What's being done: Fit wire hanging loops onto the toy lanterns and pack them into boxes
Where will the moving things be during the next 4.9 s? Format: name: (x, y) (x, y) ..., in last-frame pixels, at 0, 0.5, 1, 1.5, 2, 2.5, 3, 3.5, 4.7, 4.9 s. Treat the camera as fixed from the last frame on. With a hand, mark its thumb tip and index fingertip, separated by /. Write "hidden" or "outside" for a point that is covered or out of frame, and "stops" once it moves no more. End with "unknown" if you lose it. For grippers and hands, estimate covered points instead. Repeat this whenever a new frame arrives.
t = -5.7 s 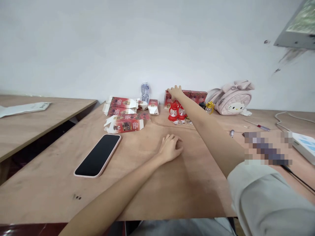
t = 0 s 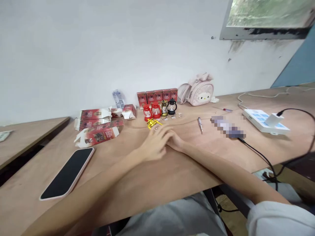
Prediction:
gold toy lantern: (154, 124) (153, 136) (149, 133) (149, 133) (149, 133) (149, 134) (150, 134) (152, 136) (153, 135) (151, 132)
left hand: (167, 146)/(174, 135) (153, 140)/(153, 131) (152, 138)/(149, 129) (152, 138)/(149, 129) (152, 138)/(148, 129) (152, 139)/(149, 130) (152, 139)/(149, 130) (153, 140)/(151, 131) (152, 139)/(152, 131) (152, 138)/(149, 131)

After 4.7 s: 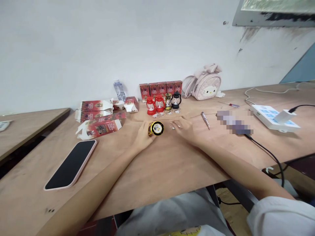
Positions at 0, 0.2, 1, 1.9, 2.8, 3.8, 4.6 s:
right hand: (172, 123)/(171, 124) (177, 124)/(176, 125) (176, 125)/(172, 126) (172, 122)/(171, 122) (173, 122)/(172, 123) (165, 131)/(164, 131) (165, 132)/(162, 129)

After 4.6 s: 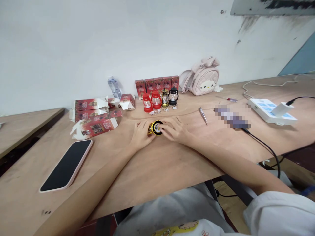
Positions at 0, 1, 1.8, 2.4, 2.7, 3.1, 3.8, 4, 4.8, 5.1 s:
small white battery cover: hidden hidden (171, 121) (166, 119) (159, 127) stops
right hand: (162, 129)/(159, 126) (173, 120)/(172, 119) (172, 123)/(171, 121) (166, 123)/(166, 114) (160, 131)/(157, 125) (161, 130)/(160, 130) stops

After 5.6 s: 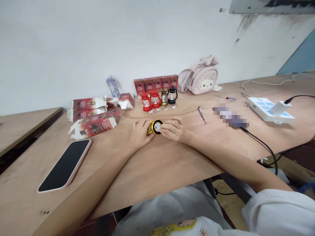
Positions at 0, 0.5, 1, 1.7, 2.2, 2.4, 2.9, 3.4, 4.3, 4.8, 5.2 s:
small white battery cover: (157, 127) (157, 126) (157, 129) (157, 132) (157, 133) (157, 130) (159, 129) stops
right hand: (160, 131)/(159, 131) (161, 130)/(159, 130) (159, 132)/(157, 121) (157, 134)/(157, 127) (155, 136)/(159, 129) (157, 133)/(159, 127) (156, 140)/(157, 129) (156, 137)/(158, 129) (181, 118)/(175, 117) (176, 121)/(173, 121) (164, 122)/(165, 123)

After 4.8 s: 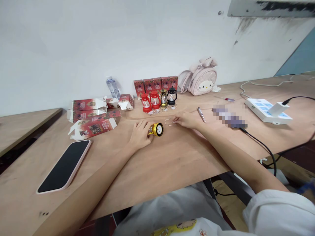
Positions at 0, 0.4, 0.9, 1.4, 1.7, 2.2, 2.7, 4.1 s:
right hand: (176, 121)/(172, 121) (164, 123)/(165, 123) (164, 127)/(164, 128) (164, 126)/(163, 129) (165, 126)/(163, 129) (164, 128)/(162, 131) (164, 128)/(161, 131) (168, 124)/(164, 124)

